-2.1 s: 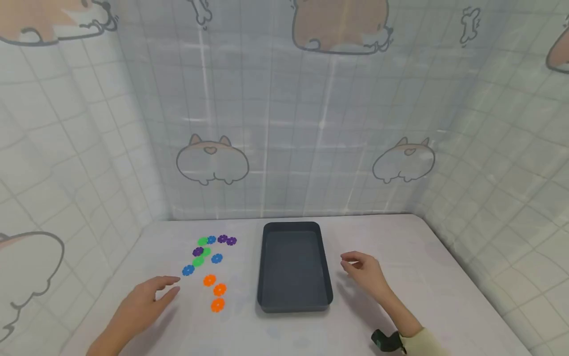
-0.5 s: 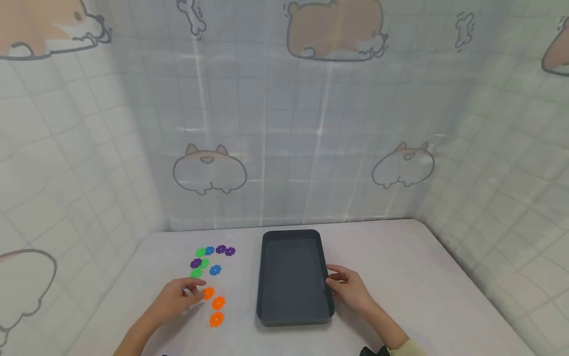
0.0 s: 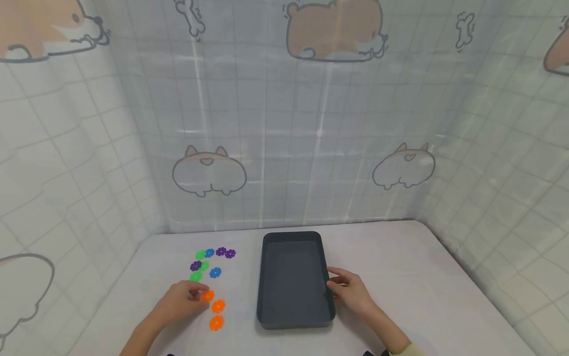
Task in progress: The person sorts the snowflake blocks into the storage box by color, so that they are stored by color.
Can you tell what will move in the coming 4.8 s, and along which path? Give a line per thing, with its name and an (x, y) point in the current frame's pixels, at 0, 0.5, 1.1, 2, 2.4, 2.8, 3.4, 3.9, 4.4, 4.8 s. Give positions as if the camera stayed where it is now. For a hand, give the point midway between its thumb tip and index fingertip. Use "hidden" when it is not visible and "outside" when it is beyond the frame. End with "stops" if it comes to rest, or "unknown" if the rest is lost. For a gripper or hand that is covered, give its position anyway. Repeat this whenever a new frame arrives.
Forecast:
orange snowflake block: (208, 296) (208, 296) (222, 284) (284, 245) (299, 242) (305, 242) (310, 247) stops
left hand: (200, 302) (200, 302) (212, 282) (273, 244) (288, 242) (296, 240) (301, 246) stops

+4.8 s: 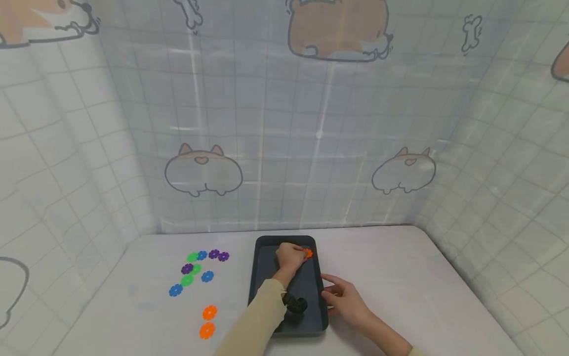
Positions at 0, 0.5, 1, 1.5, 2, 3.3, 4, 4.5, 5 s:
left hand: (298, 254) (297, 255) (297, 255) (297, 247) (269, 257) (192, 317) (201, 326) (204, 331) (201, 333)

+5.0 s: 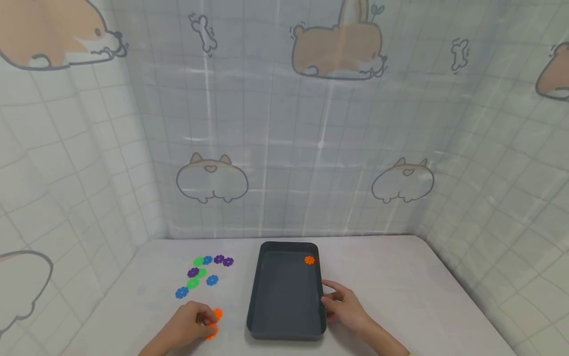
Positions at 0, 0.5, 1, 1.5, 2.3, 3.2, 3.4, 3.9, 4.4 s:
orange snowflake block: (212, 331) (211, 331) (210, 329) (214, 325) (259, 279) (300, 244) (303, 244) (301, 250) (298, 253)
left hand: (206, 331) (202, 335) (200, 334) (203, 325) (248, 278) (290, 243) (293, 243) (292, 249) (288, 252)

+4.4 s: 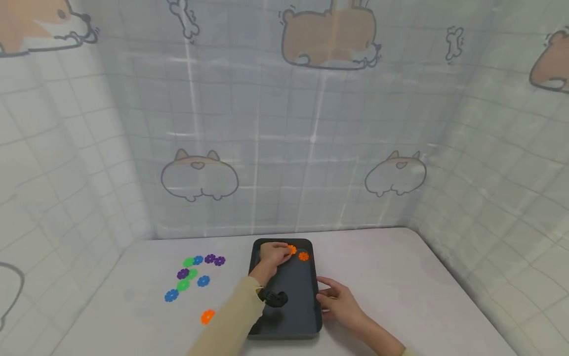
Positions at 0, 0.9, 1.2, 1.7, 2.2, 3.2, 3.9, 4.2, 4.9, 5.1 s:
left hand: (282, 249) (281, 257) (281, 257) (281, 258) (282, 260) (277, 248) (239, 263) (219, 281) (202, 314) (202, 319)

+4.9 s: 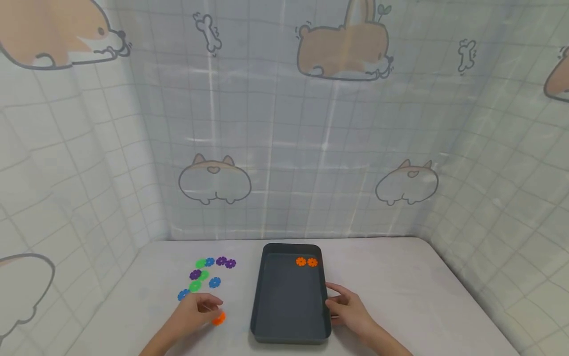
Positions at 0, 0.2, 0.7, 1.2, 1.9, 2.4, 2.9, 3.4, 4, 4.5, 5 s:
orange snowflake block: (219, 317) (219, 317) (218, 321) (217, 320) (216, 319) (221, 316) (237, 299) (262, 289) (285, 278) (291, 270) (296, 261)
left hand: (213, 312) (212, 317) (215, 331) (214, 329) (208, 324) (215, 316) (230, 298) (254, 285) (277, 274) (283, 267) (289, 259)

